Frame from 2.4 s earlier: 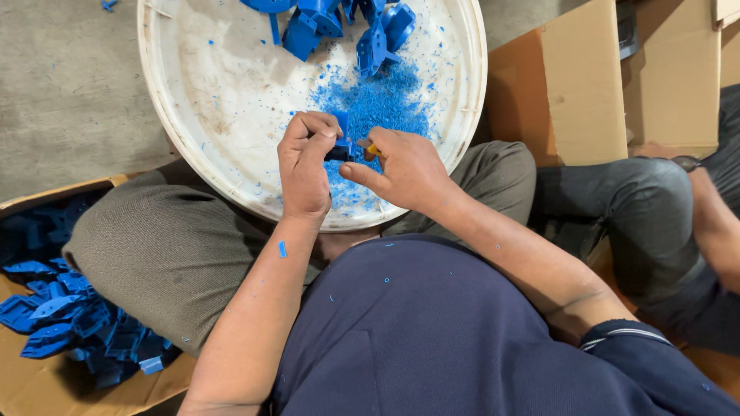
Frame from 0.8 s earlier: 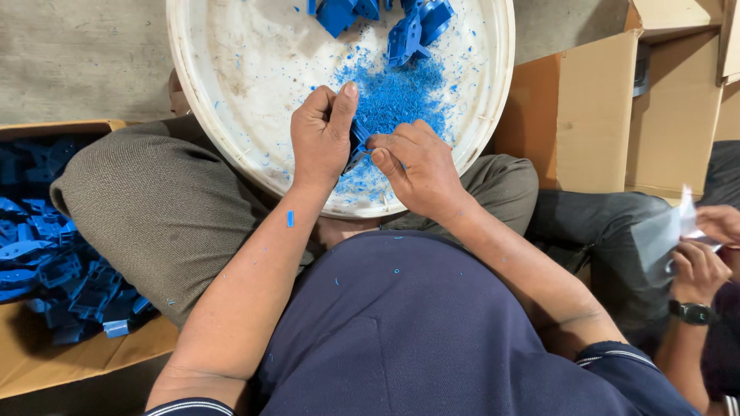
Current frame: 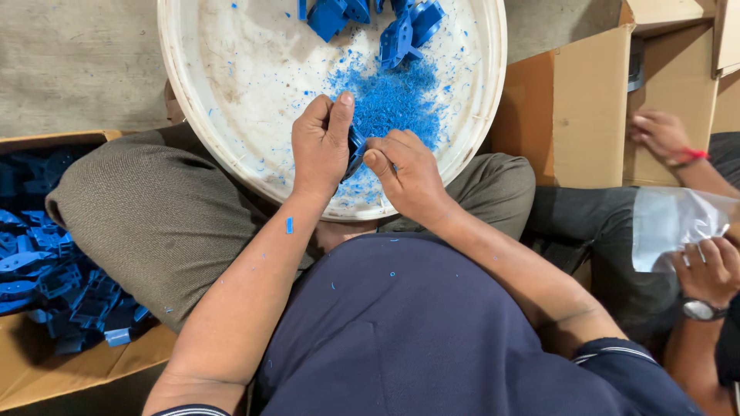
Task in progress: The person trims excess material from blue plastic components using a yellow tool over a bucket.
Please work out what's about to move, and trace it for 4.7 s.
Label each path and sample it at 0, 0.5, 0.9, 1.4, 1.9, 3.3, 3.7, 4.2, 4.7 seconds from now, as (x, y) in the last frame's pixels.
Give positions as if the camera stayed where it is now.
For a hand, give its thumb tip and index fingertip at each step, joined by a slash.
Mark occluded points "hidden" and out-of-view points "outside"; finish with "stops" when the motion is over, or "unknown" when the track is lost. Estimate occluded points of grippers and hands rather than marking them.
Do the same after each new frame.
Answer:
blue plastic component: (354, 153) (352, 147) (358, 134) (355, 136) (355, 146) stops
yellow trimming knife: hidden (390, 122) (389, 117) (383, 134) (377, 138) (375, 152) stops
left hand: (348, 95)/(338, 131) (334, 88)/(344, 119) (367, 114)/(362, 99) (351, 90)/(346, 123) (359, 97)/(349, 129) (357, 94)/(348, 128) (357, 94)/(347, 128) (355, 93)/(347, 128) (351, 95)/(344, 130)
right hand: (364, 156)/(364, 147) (393, 120)/(384, 111) (394, 123)/(384, 112) (351, 178)/(376, 134) (344, 187)/(377, 140) (343, 181)/(378, 154) (342, 182)/(382, 163) stops

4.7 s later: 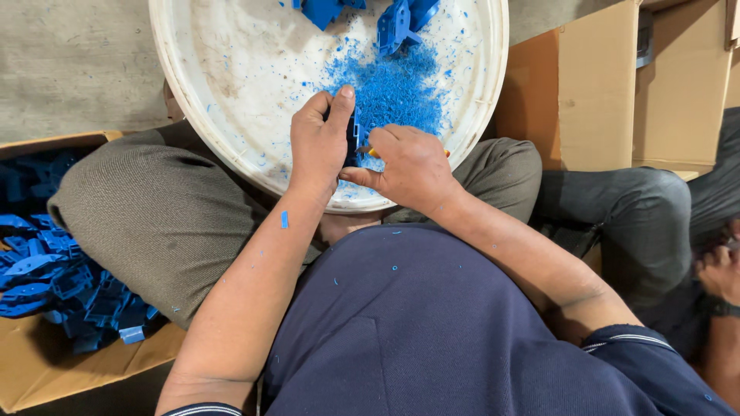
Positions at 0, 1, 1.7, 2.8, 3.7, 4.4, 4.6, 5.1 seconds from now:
blue plastic component: (353, 139) (371, 147) (394, 158) (360, 107) (358, 119) stops
yellow trimming knife: (373, 151) (402, 152) (422, 138) (390, 132) (386, 125) (384, 141) (384, 149) (387, 128)
left hand: (348, 91)/(343, 127) (368, 112)/(371, 131) (410, 146)/(393, 146) (350, 86)/(342, 92) (352, 77)/(345, 95) (367, 87)/(351, 100) (366, 87)/(349, 98) (327, 73)/(337, 108)
right hand: (341, 178)/(377, 157) (377, 165)/(391, 143) (407, 126)/(405, 134) (361, 135)/(388, 146) (357, 150)/(390, 130) (355, 158)/(393, 153) (354, 158)/(393, 160) (357, 159)/(387, 134)

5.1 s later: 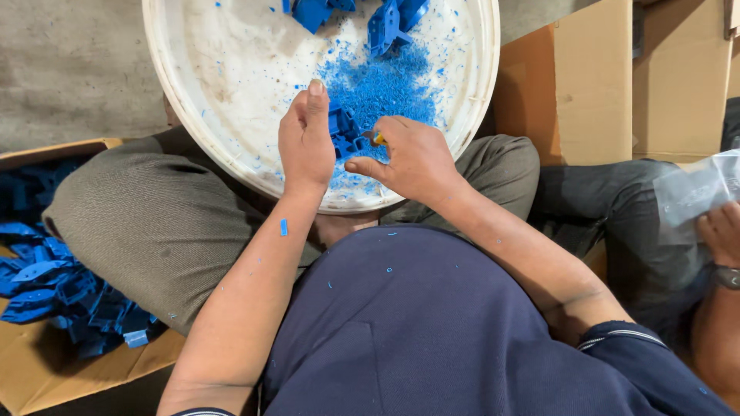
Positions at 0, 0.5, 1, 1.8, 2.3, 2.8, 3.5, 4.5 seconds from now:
blue plastic component: (345, 134) (349, 139) (344, 127) (355, 143) (357, 147) (358, 150) (358, 149) (355, 137)
left hand: (314, 87)/(327, 120) (330, 86)/(337, 119) (326, 92)/(329, 90) (346, 106)/(345, 104) (350, 110)/(345, 114) (352, 111)/(345, 117) (352, 111)/(346, 115) (341, 103)/(340, 106)
right hand: (348, 172)/(378, 144) (348, 170)/(387, 159) (353, 162)/(375, 154) (349, 185)/(373, 137) (350, 192)/(372, 134) (347, 190)/(377, 145) (347, 186)/(388, 158) (358, 160)/(381, 158)

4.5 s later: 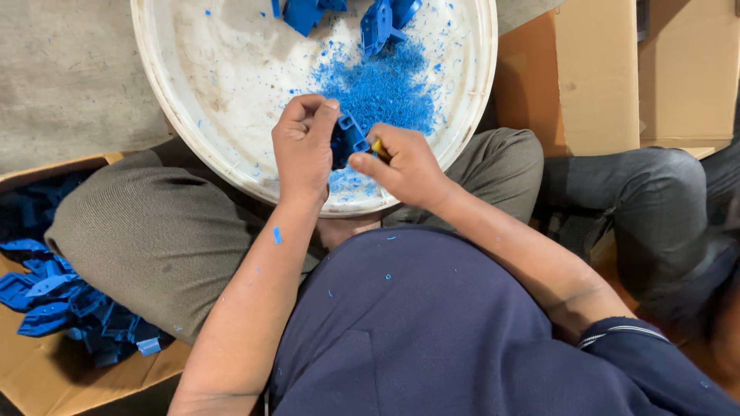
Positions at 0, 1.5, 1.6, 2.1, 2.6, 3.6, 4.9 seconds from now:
yellow trimming knife: (377, 146) (377, 133) (377, 131) (373, 142) (372, 155) (370, 148) (375, 144)
left hand: (332, 105)/(331, 108) (328, 102)/(332, 127) (326, 104)/(333, 127) (335, 104)/(338, 130) (314, 103)/(322, 134) (327, 104)/(328, 136) (352, 124)/(339, 126)
right hand: (352, 161)/(376, 158) (345, 168)/(378, 137) (345, 167)/(379, 137) (343, 167)/(376, 144) (344, 173)/(376, 164) (343, 161)/(376, 157) (347, 154)/(380, 157)

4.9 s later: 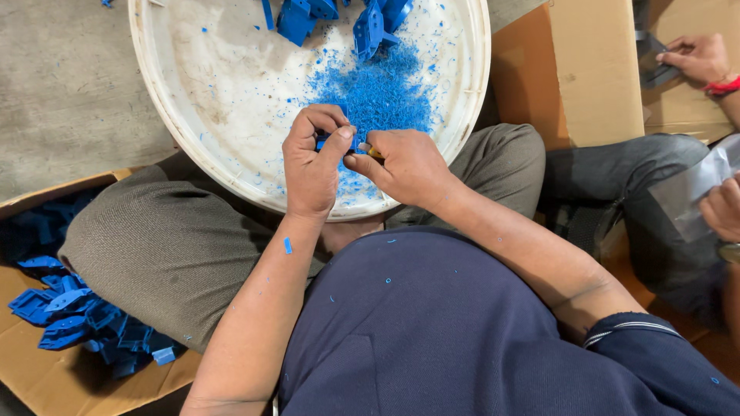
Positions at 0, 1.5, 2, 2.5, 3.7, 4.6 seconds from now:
blue plastic component: (343, 136) (342, 155) (345, 152) (342, 151) (340, 147) (334, 144)
left hand: (349, 133)/(336, 136) (335, 117)/(335, 137) (339, 117)/(338, 136) (336, 116)/(336, 136) (332, 111)/(331, 135) (317, 107)/(322, 130)
right hand: (346, 163)/(380, 163) (340, 205)/(369, 150) (338, 197)/(374, 155) (338, 195)/(374, 154) (336, 192)/(369, 151) (335, 186)/(368, 165)

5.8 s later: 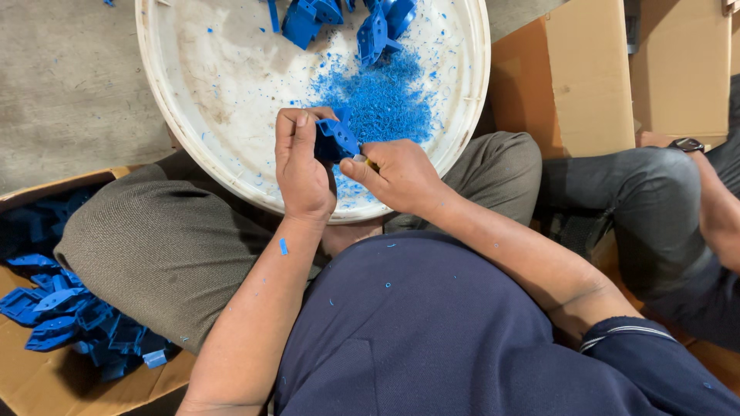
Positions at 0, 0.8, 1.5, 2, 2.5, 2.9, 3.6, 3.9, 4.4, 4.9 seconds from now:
blue plastic component: (335, 139) (345, 160) (337, 150) stops
yellow trimming knife: (368, 163) (370, 138) (368, 157) stops
left hand: (304, 115)/(312, 125) (331, 116)/(330, 139) (314, 109)/(318, 133) (319, 110)/(322, 134) (319, 110)/(322, 133) (319, 110)/(321, 134) (323, 111)/(323, 135) (326, 112)/(325, 137) (313, 113)/(317, 139) (319, 113)/(321, 139)
right hand: (343, 169)/(373, 175) (362, 134)/(375, 136) (343, 185)/(361, 156) (341, 182)/(366, 158) (341, 182)/(367, 158) (341, 182)/(365, 156) (342, 182)/(367, 165) (344, 181)/(367, 165) (340, 182)/(363, 155) (343, 182)/(364, 158)

